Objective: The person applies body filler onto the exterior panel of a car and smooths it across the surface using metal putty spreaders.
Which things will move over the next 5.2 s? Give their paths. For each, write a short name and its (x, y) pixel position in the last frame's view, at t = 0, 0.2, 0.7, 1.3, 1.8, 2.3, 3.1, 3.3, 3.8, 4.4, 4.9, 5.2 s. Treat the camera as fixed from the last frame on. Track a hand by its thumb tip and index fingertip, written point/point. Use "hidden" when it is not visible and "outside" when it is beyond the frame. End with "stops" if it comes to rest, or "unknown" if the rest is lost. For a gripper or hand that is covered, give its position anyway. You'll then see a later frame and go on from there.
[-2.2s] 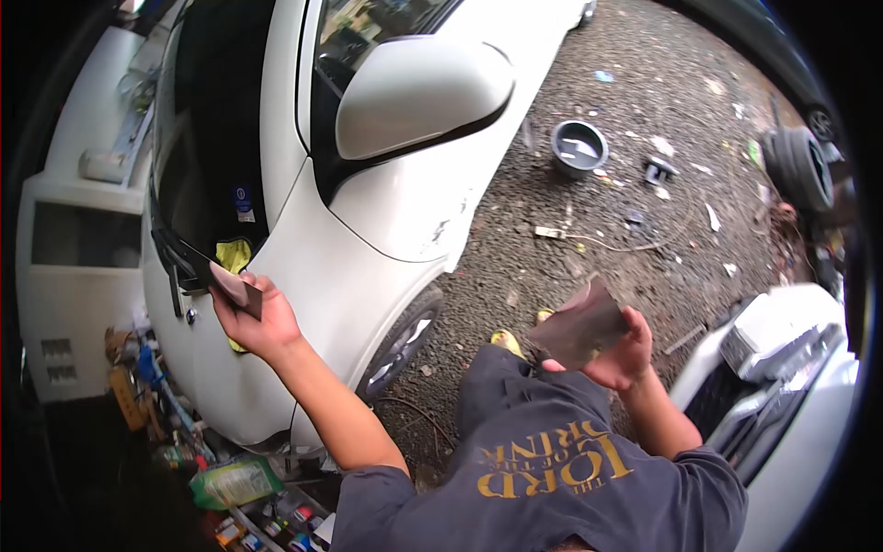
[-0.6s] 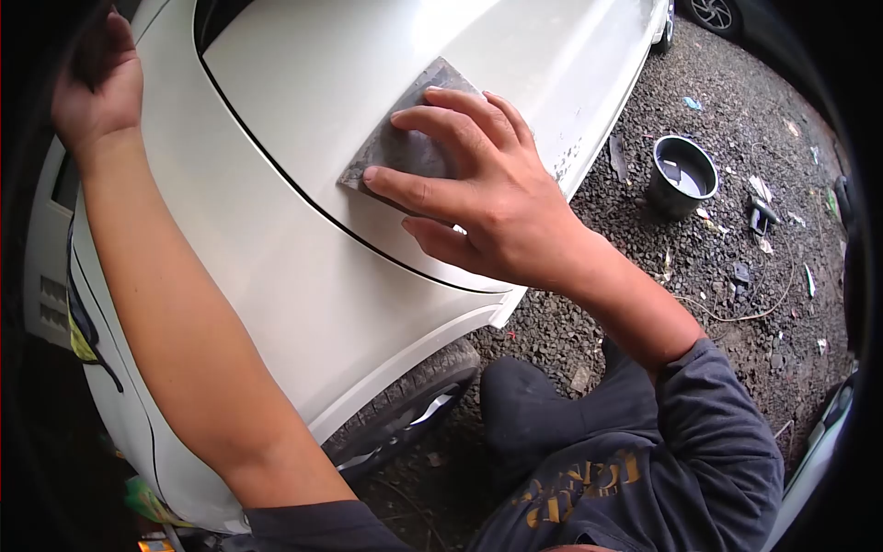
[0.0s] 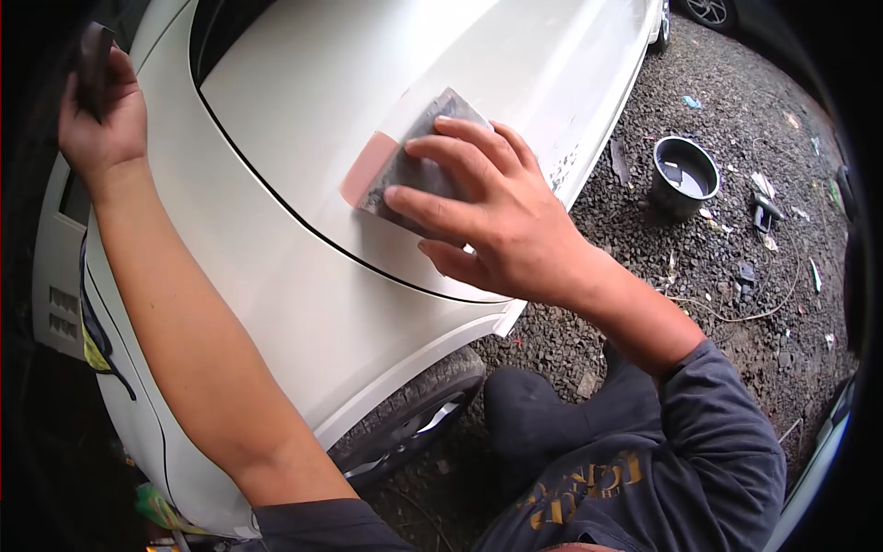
metal putty spreader: (425, 163) (414, 143) (448, 175) (403, 159) (410, 164) (410, 166) (638, 310) (648, 305) (661, 295) (655, 319) (663, 291) (640, 300)
metal putty spreader with pink filler mound: (95, 69) (95, 68) (97, 65) (98, 66) (98, 66) (97, 65) (98, 77) (99, 89) (189, 293) (612, 307) (574, 297) (585, 293)
right hand: (438, 242)/(401, 200) (427, 220)/(391, 174) (456, 244)/(421, 206) (416, 238)/(372, 208) (426, 244)/(381, 210) (426, 242)/(387, 214) (654, 301)/(636, 294) (666, 295)/(647, 287) (687, 285)/(661, 272) (655, 348)/(657, 327) (654, 324)/(650, 306) (633, 343)/(624, 327)

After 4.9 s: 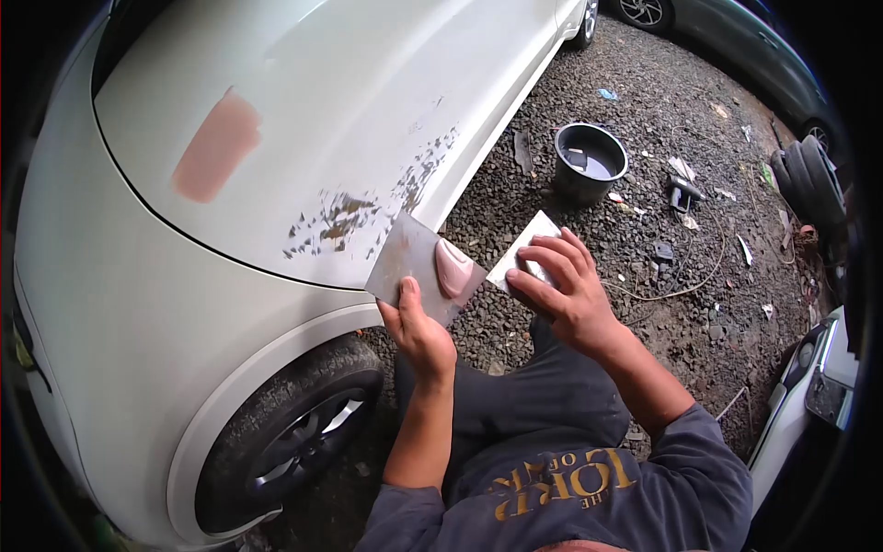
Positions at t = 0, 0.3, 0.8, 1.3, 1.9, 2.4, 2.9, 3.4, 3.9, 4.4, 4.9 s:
metal putty spreader: (528, 257) (497, 266) (523, 295) (549, 238) (554, 244) (585, 252) (666, 264) (609, 218) (568, 142) (569, 73) (494, 32)
metal putty spreader with pink filler mound: (425, 270) (427, 262) (405, 352) (470, 302) (488, 310) (489, 300) (514, 278) (493, 271) (514, 292) (574, 186) (612, 128)
left hand: (402, 279)/(382, 258) (418, 277)/(392, 248) (379, 352)/(384, 333) (458, 296)/(466, 290) (474, 304)/(487, 304) (474, 292)/(484, 290) (499, 269)/(512, 267) (475, 259)/(488, 256) (489, 286)/(508, 290) (550, 175)/(552, 175) (589, 117)/(595, 114)
right hand: (525, 295)/(509, 272) (497, 315)/(476, 296) (534, 295)/(516, 275) (593, 227)/(553, 208) (586, 233)/(559, 222) (627, 250)/(597, 230) (724, 296)/(694, 231) (654, 219)/(618, 192) (599, 131)/(567, 124) (588, 73)/(564, 65) (495, 69)/(486, 37)

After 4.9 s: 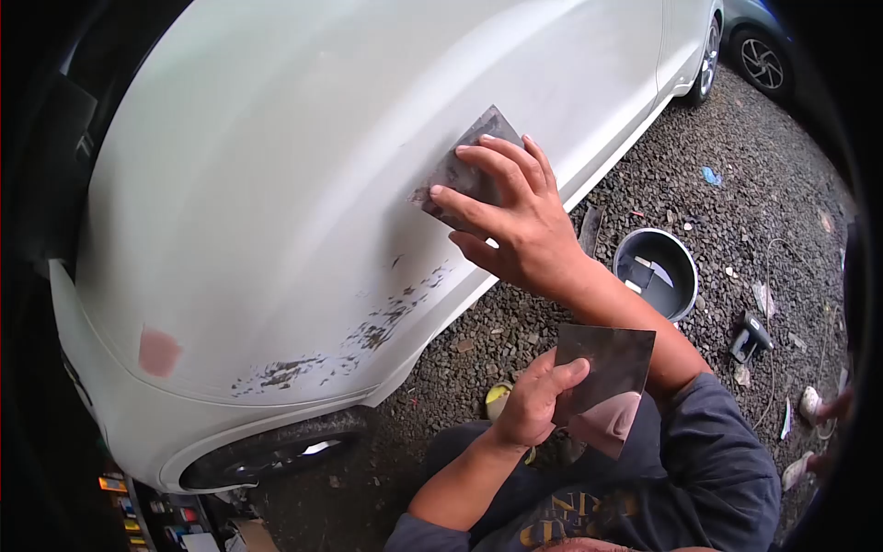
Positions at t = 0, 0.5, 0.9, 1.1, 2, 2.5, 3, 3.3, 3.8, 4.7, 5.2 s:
metal putty spreader: (472, 171) (432, 163) (463, 185) (455, 157) (478, 117) (497, 104) (551, 168) (567, 284) (559, 258) (536, 129) (524, 86)
metal putty spreader with pink filler mound: (603, 386) (563, 367) (557, 375) (552, 373) (538, 361) (530, 355) (485, 302) (469, 283) (447, 298) (473, 302) (472, 305)
left hand: (574, 361)/(602, 341) (536, 344)/(566, 329) (529, 351)/(556, 333) (527, 349)/(554, 331) (514, 338)/(539, 318) (503, 338)/(531, 318) (451, 298)/(467, 271) (449, 293)/(440, 264) (432, 311)/(414, 280) (456, 313)/(449, 284) (456, 317)/(446, 289)
right hand: (466, 237)/(437, 199) (433, 223)/(397, 192) (459, 238)/(428, 206) (456, 222)/(426, 184) (468, 172)/(451, 129) (487, 157)/(475, 114) (544, 213)/(534, 172) (565, 337)/(548, 301) (553, 304)/(543, 271) (528, 174)/(514, 132) (513, 134)/(503, 92)

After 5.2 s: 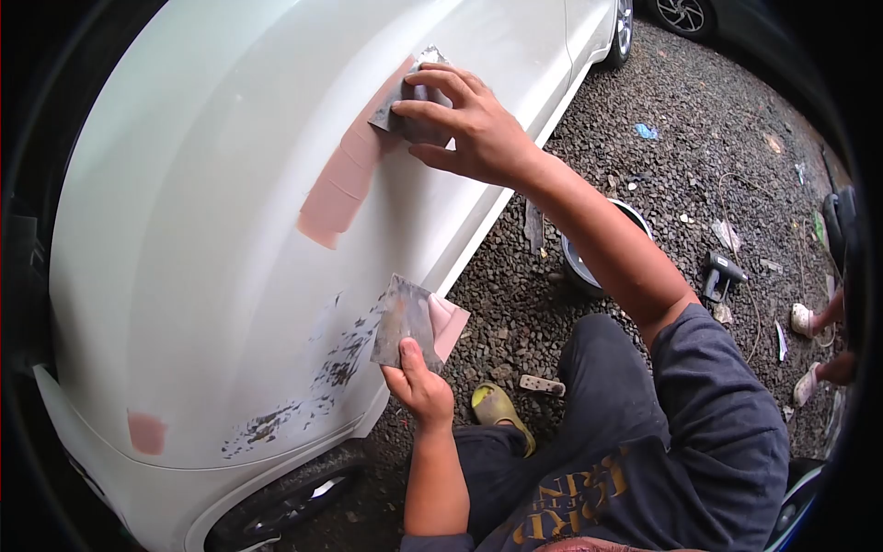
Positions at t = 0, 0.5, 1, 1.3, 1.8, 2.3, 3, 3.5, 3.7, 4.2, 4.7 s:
metal putty spreader: (417, 99) (384, 129) (381, 149) (412, 184) (389, 202) (339, 218) (386, 234) (322, 226) (364, 237) (477, 324) (498, 293)
metal putty spreader with pink filler mound: (417, 324) (428, 326) (422, 332) (423, 338) (415, 352) (384, 380) (387, 365) (376, 383) (374, 379) (426, 312) (418, 316)
left hand: (403, 340)/(389, 315) (412, 344)/(396, 312) (407, 350)/(388, 320) (408, 360)/(387, 329) (400, 374)/(373, 342) (360, 409)/(331, 368) (369, 393)/(338, 356) (354, 413)/(320, 374) (351, 408)/(322, 371) (402, 315)/(407, 291) (410, 335)/(394, 302)
right hand: (417, 149)/(396, 111) (389, 183)/(360, 143) (385, 203)/(356, 164) (410, 233)/(386, 200) (391, 254)/(363, 224) (356, 276)/(313, 252) (396, 280)/(359, 256) (341, 289)/(297, 266) (376, 288)/(337, 269) (508, 365)/(465, 325) (515, 344)/(484, 315)

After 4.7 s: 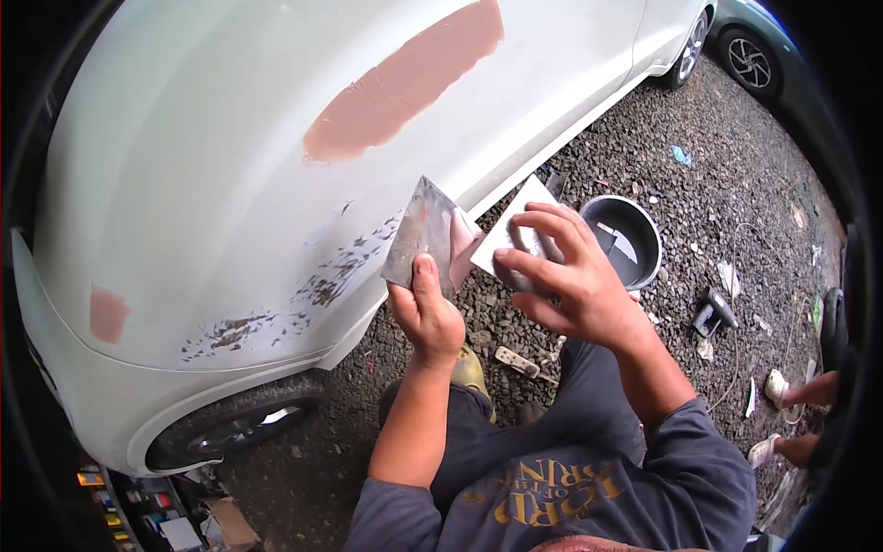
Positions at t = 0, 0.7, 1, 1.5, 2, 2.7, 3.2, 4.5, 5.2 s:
metal putty spreader: (521, 237) (378, 124) (359, 119) (412, 160) (390, 95) (425, 93) (443, 105) (495, 13) (592, 216)
metal putty spreader with pink filler mound: (430, 240) (341, 297) (335, 300) (345, 290) (361, 279) (367, 277) (368, 277) (393, 271) (460, 249)
left hand: (418, 257)/(408, 221) (324, 322)/(281, 284) (317, 323)/(277, 290) (324, 310)/(287, 280) (338, 301)/(304, 264) (344, 297)/(311, 259) (345, 296)/(314, 257) (370, 292)/(337, 246) (431, 247)/(430, 219)
right hand: (524, 295)/(503, 254) (371, 191)/(337, 151) (361, 187)/(323, 151) (408, 213)/(380, 181) (381, 158)/(356, 112) (414, 150)/(398, 102) (430, 149)/(417, 108) (497, 51)/(486, 5) (599, 227)/(582, 194)

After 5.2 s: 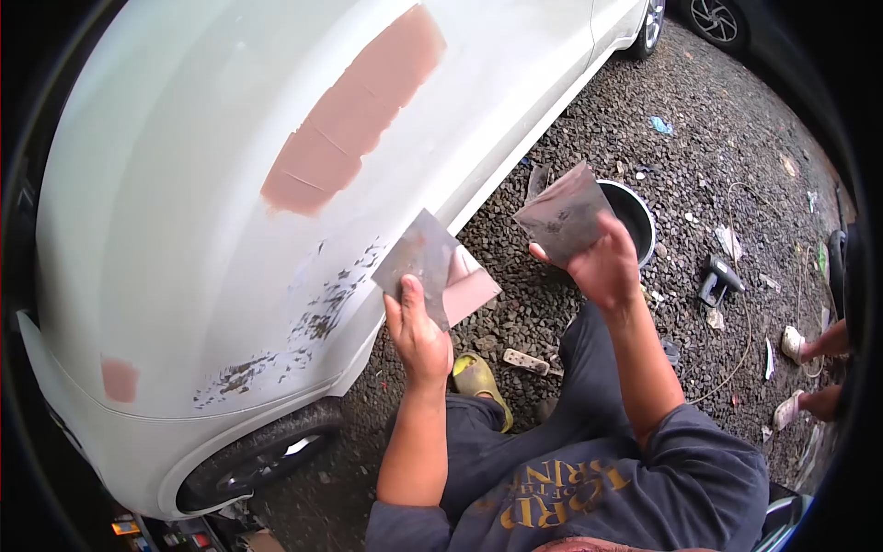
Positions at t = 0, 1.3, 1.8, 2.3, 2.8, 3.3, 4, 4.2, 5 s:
metal putty spreader: (566, 214) (451, 46) (331, 288) (459, 400) (475, 118) (422, 15) (272, 357) (414, 346) (460, 21)
metal putty spreader with pink filler mound: (435, 270) (441, 381) (435, 363) (414, 318) (449, 347) (445, 354) (440, 374) (407, 358) (455, 349)
left hand: (404, 274)/(402, 245) (422, 378)/(424, 366) (417, 355)/(419, 343) (388, 329)/(407, 303) (429, 347)/(431, 329) (427, 352)/(428, 337) (414, 350)/(415, 329) (380, 360)/(393, 336) (438, 347)/(440, 330)
right hand: (574, 225)/(552, 192) (468, 71)/(458, 36) (350, 299)/(324, 270) (462, 414)/(418, 417) (493, 142)/(481, 115) (439, 41)/(433, 5) (321, 371)/(263, 353) (441, 358)/(387, 342) (486, 57)/(446, 7)

